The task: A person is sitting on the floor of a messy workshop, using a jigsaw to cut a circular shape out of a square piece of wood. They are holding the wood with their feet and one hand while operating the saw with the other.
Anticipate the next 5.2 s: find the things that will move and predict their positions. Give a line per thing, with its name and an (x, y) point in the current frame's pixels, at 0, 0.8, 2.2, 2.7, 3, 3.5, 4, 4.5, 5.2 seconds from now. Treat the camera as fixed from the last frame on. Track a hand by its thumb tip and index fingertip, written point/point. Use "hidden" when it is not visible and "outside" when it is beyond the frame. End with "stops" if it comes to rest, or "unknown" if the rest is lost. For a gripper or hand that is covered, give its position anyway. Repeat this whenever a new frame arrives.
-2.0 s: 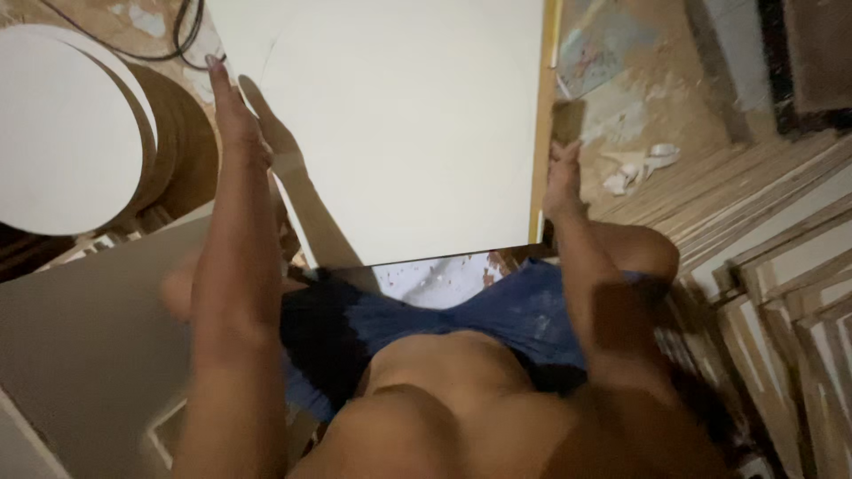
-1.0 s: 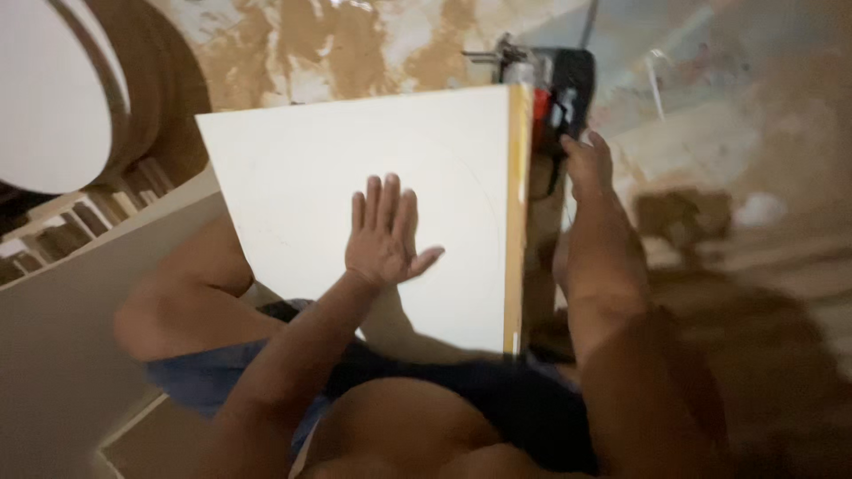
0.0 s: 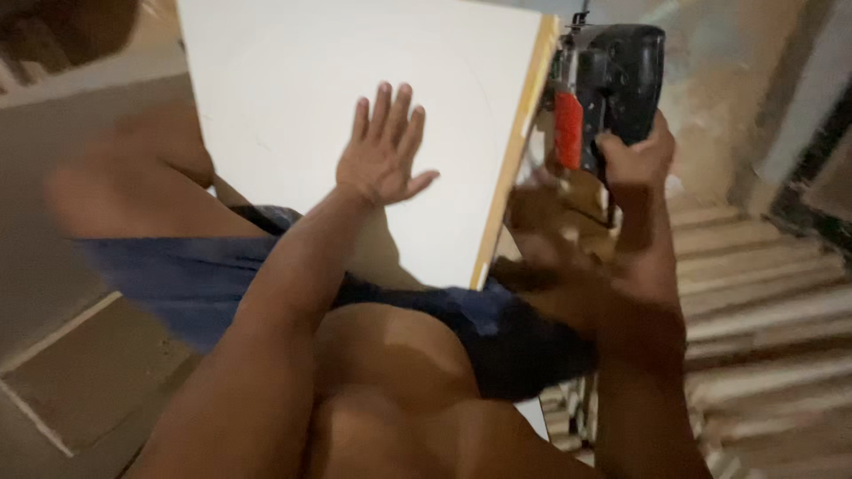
white square wooden board: (366, 133) (367, 157) stops
black and red jigsaw: (610, 93) (567, 241) (543, 251) (545, 248) (546, 246) (546, 244) (540, 243) (531, 238) (527, 232)
right hand: (602, 134)/(623, 117) (595, 304)/(604, 264) (551, 293)/(576, 247) (552, 290)/(579, 246) (563, 299)/(576, 244) (565, 299)/(585, 244) (553, 284)/(583, 234) (540, 276)/(576, 236) (533, 268)/(572, 229)

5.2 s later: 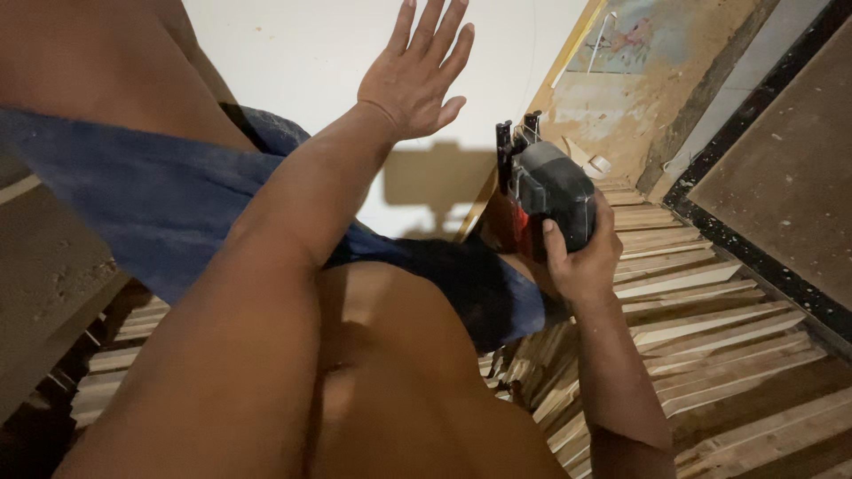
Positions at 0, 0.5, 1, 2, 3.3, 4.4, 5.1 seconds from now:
white square wooden board: (379, 77) (379, 78) (380, 77) (382, 70) (383, 64) (380, 59) (380, 56)
black and red jigsaw: (549, 189) (548, 183) (549, 178) (553, 166) (564, 143) (572, 120) (578, 107)
right hand: (550, 224)/(593, 191) (549, 217)/(593, 185) (549, 212)/(594, 181) (551, 199)/(602, 171) (563, 176)/(613, 146) (576, 156)/(629, 119) (581, 143)/(635, 106)

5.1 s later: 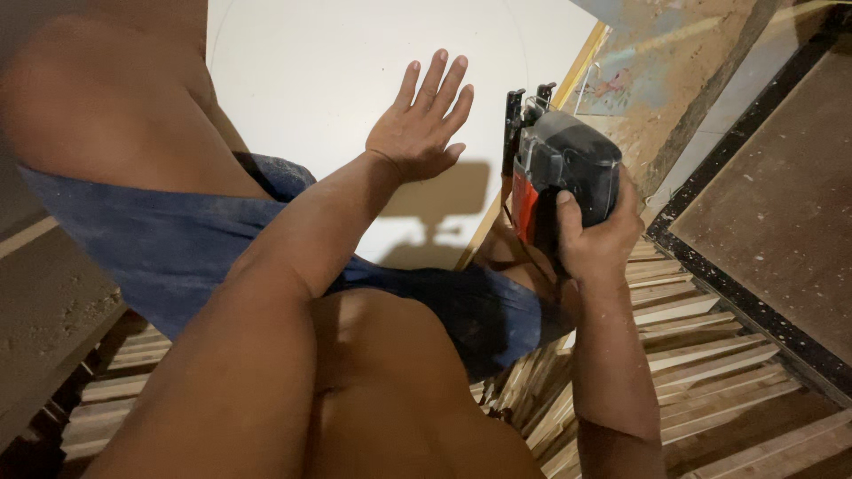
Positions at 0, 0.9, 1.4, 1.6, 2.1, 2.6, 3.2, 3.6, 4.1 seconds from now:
black and red jigsaw: (564, 162) (570, 146) (571, 137) (573, 134) (574, 123) (574, 112) (575, 96) (577, 87) (576, 72)
right hand: (567, 195)/(615, 163) (576, 178)/(623, 141) (580, 168)/(625, 128) (582, 164)/(627, 125) (584, 154)/(627, 112) (588, 143)/(630, 97) (590, 129)/(632, 79) (590, 120)/(634, 66) (591, 107)/(634, 49)

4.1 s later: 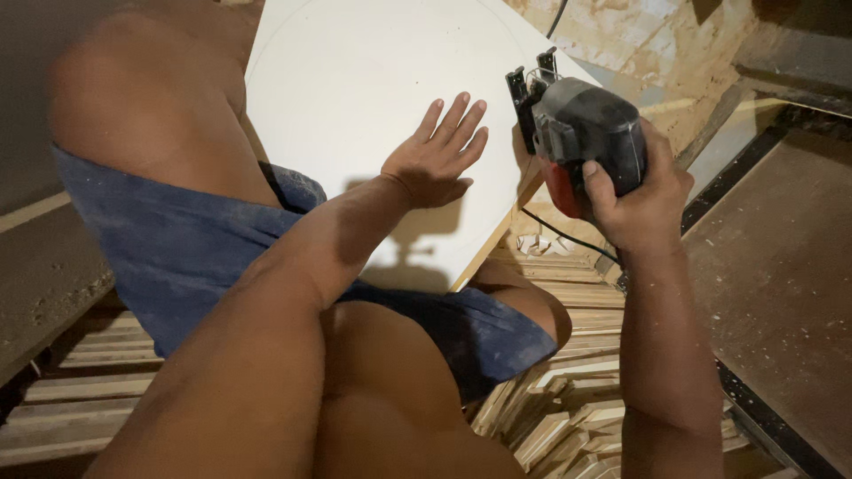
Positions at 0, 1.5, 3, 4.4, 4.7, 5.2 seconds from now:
black and red jigsaw: (583, 133) (580, 98) (571, 68) (537, 57) (529, 71) (519, 60)
left hand: (463, 181)/(484, 131) (469, 182)/(487, 133) (470, 184)/(487, 132) (471, 180)/(483, 141) (465, 173)/(470, 160) (460, 175)/(452, 165)
right hand: (594, 165)/(635, 121) (599, 125)/(632, 74) (594, 102)/(618, 39) (552, 77)/(593, 15) (544, 69)/(588, 21) (529, 51)/(580, 10)

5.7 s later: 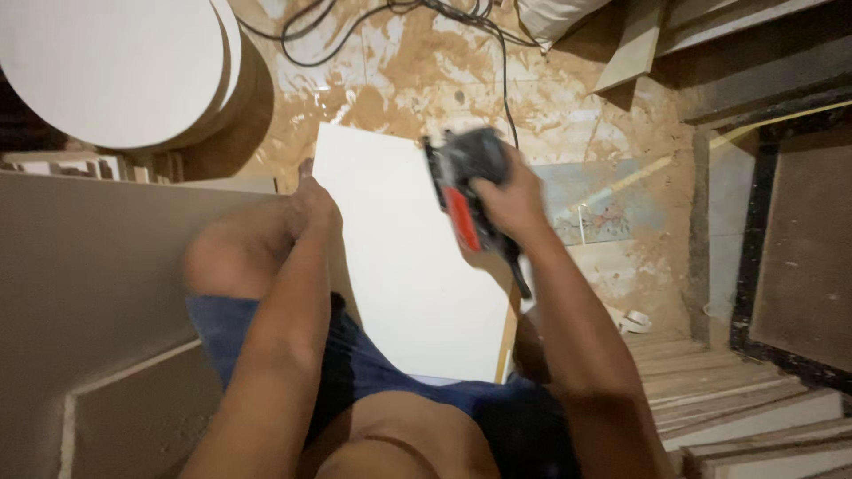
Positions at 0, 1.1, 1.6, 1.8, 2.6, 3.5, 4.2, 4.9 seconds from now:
white square wooden board: (415, 253) (420, 199) (382, 297) (384, 287) (396, 239) (397, 247) stops
black and red jigsaw: (469, 180) (599, 303) (577, 348) (560, 337) (516, 310) (516, 303) (522, 300) (518, 290)
left hand: (314, 181)/(302, 194) (487, 101)/(461, 117) (454, 214)/(430, 224) unknown
right hand: (479, 181)/(499, 145) (613, 321)/(644, 305) (587, 366)/(626, 348) (563, 349)/(597, 331) (519, 334)/(555, 315) (520, 323)/(556, 311) (525, 326)/(563, 311) (523, 313)/(559, 298)

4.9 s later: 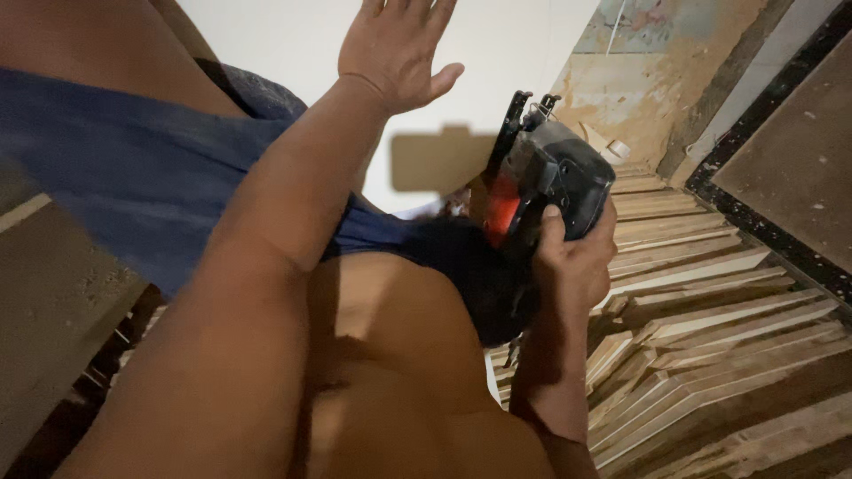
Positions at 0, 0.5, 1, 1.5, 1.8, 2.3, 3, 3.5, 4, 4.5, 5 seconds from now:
white square wooden board: (383, 60) (383, 56) (380, 26) (386, 24) outside (387, 48) stops
black and red jigsaw: (551, 173) (558, 165) (558, 170) (557, 166) (560, 156) (574, 151) (568, 155) (573, 152) (575, 138) (583, 132) (586, 123)
right hand: (554, 212)/(600, 191) (561, 204)/(605, 184) (560, 196)/(603, 176) (556, 188)/(597, 166) (558, 180)/(593, 172) (571, 180)/(612, 158) (572, 175)/(619, 156) (582, 174)/(618, 154) (583, 173)/(625, 154) (588, 167)/(631, 146) (594, 159)/(638, 134)

